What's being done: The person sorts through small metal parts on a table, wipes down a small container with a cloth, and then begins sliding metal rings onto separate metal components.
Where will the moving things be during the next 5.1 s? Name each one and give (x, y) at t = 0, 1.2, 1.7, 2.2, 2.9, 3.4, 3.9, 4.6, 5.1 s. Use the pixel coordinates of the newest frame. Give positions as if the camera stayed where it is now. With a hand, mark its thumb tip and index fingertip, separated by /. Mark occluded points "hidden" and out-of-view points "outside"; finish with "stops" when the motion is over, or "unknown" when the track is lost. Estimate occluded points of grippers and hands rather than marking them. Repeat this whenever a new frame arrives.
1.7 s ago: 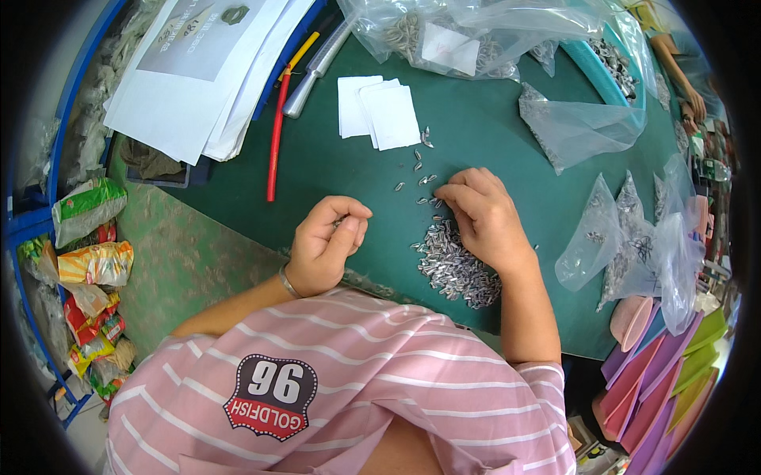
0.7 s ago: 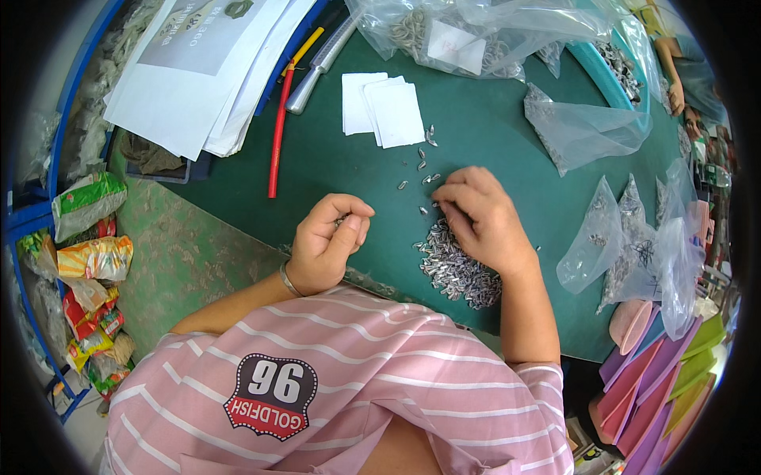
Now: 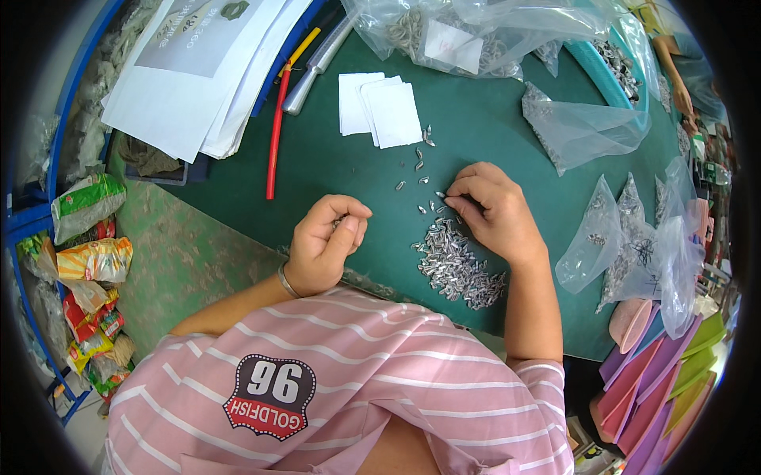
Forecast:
right hand: (458, 200)/(459, 194) (436, 183)/(438, 179) (439, 187)/(443, 185) (456, 179)/(454, 174) (442, 182)/(432, 177) (468, 179)/(469, 174) (457, 183)/(453, 177) (417, 189)/(414, 183) (435, 186)/(434, 179)

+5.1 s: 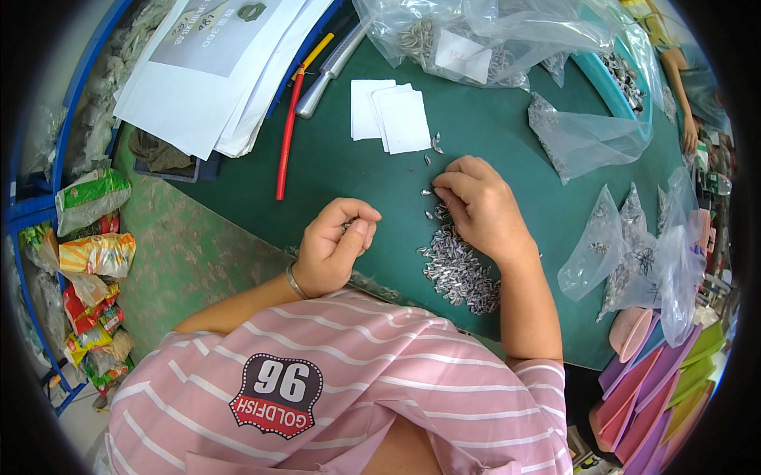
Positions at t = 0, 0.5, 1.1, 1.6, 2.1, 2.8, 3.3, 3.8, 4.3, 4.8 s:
right hand: (443, 192)/(442, 185) (438, 204)/(438, 199) (450, 185)/(448, 175) (471, 183)/(467, 177) (456, 187)/(453, 176) (495, 173)/(483, 160) (464, 175)/(467, 171) (468, 186)/(467, 180) (471, 174)/(468, 166) (475, 170)/(474, 162)

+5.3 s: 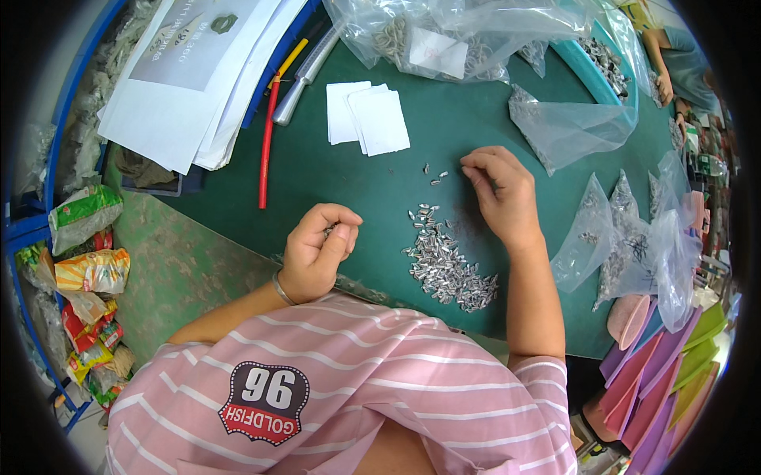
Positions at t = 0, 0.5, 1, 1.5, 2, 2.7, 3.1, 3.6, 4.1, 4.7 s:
small bunch of silver metal parts: (328, 230) (329, 229) (328, 230) (328, 230) (329, 231) (329, 229) (330, 226) (331, 226) (366, 236) (387, 244)
single small silver metal part: hidden hidden hidden hidden hidden hidden hidden hidden (432, 237) (426, 252)
left hand: (345, 228)/(356, 220) (345, 228)/(356, 221) (344, 228)/(356, 221) (344, 228)/(356, 221) (345, 228)/(357, 221) (345, 226)/(357, 219) (344, 224)/(356, 217) (347, 223)/(359, 216) (390, 240)/(397, 228) (415, 250)/(416, 247)
right hand: (471, 169)/(470, 162) (455, 180)/(454, 171) (454, 183)/(452, 175) (437, 171)/(433, 165) (451, 173)/(449, 165) (451, 202)/(429, 186) (451, 209)/(445, 201) (441, 217)/(435, 213) (439, 239)/(449, 240) (432, 255)/(454, 256)

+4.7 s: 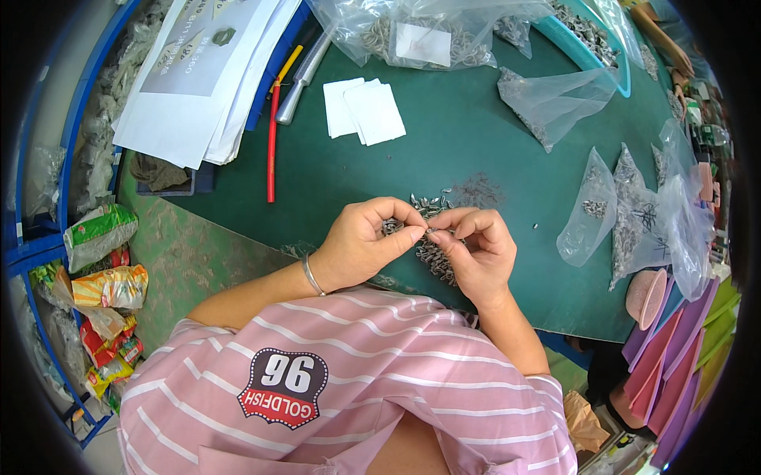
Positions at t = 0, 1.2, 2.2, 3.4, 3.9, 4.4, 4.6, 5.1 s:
left hand: (417, 231)/(419, 228) (414, 234)/(413, 233) (398, 166)/(406, 157) (426, 220)/(437, 201) (484, 20)/(475, 22) (468, 10)/(458, 15) (461, 14)/(451, 18) (435, 15)/(432, 22)
right hand: (434, 234)/(456, 233) (436, 244)/(443, 231) (669, 107)/(659, 124) (474, 318)/(482, 312) (257, 276)/(252, 224) (243, 258)/(272, 198) (203, 408)/(190, 360) (192, 169)/(225, 118)

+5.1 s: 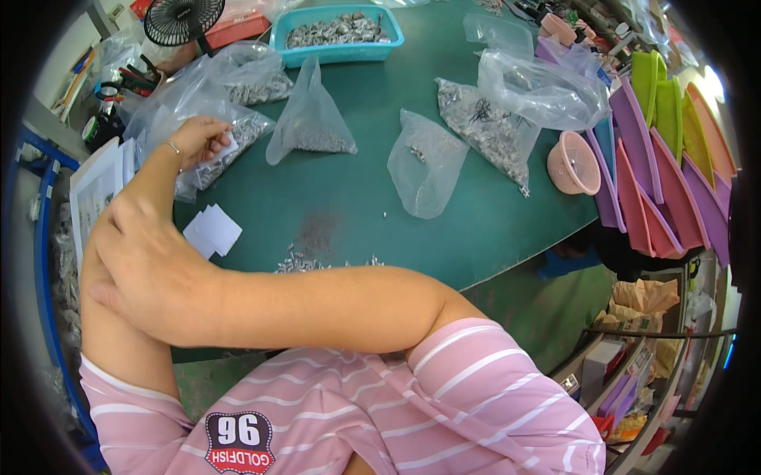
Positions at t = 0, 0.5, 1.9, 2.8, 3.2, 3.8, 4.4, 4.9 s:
pile of small silver metal parts: (312, 264) (312, 264) (312, 264) (312, 264) (312, 264) (312, 264) (325, 286) (302, 288)
left hand: (219, 127)/(222, 133) (223, 133)/(226, 140) (227, 128)/(226, 138) (239, 122)/(240, 132) (239, 120)/(239, 128) (243, 154)/(241, 149) (310, 307)/(301, 261) (297, 300)/(288, 286)
right hand: (103, 317)/(106, 295) (115, 356)/(115, 334) (130, 341)/(126, 307) (203, 367)/(170, 359) (140, 352)/(121, 312) (385, 284)/(384, 258) (350, 310)/(345, 262) (311, 305)/(299, 283)

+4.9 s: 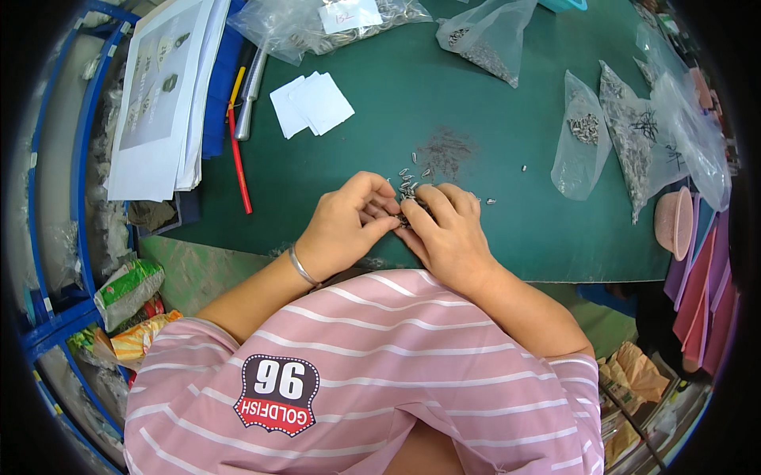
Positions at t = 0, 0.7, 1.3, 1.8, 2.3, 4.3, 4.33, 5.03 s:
pile of small silver metal parts: (407, 209) (433, 201) stops
handful of small silver metal parts: hidden (467, 168) (537, 158) (552, 150) (546, 139) (512, 169) (526, 174) (579, 121)
left hand: (393, 219)/(389, 199) (392, 141)/(418, 135) (410, 113)/(463, 98) (410, 111)/(467, 94) (414, 114)/(469, 99) (519, 132)/(539, 139) (532, 139)/(550, 147) (461, 105)/(460, 93)
right hand: (405, 230)/(406, 202) (469, 132)/(459, 137) (588, 103)/(550, 117) (623, 109)/(563, 111) (618, 99)/(560, 102) (583, 171)/(608, 160) (593, 171)/(618, 163) (483, 234)/(496, 197)

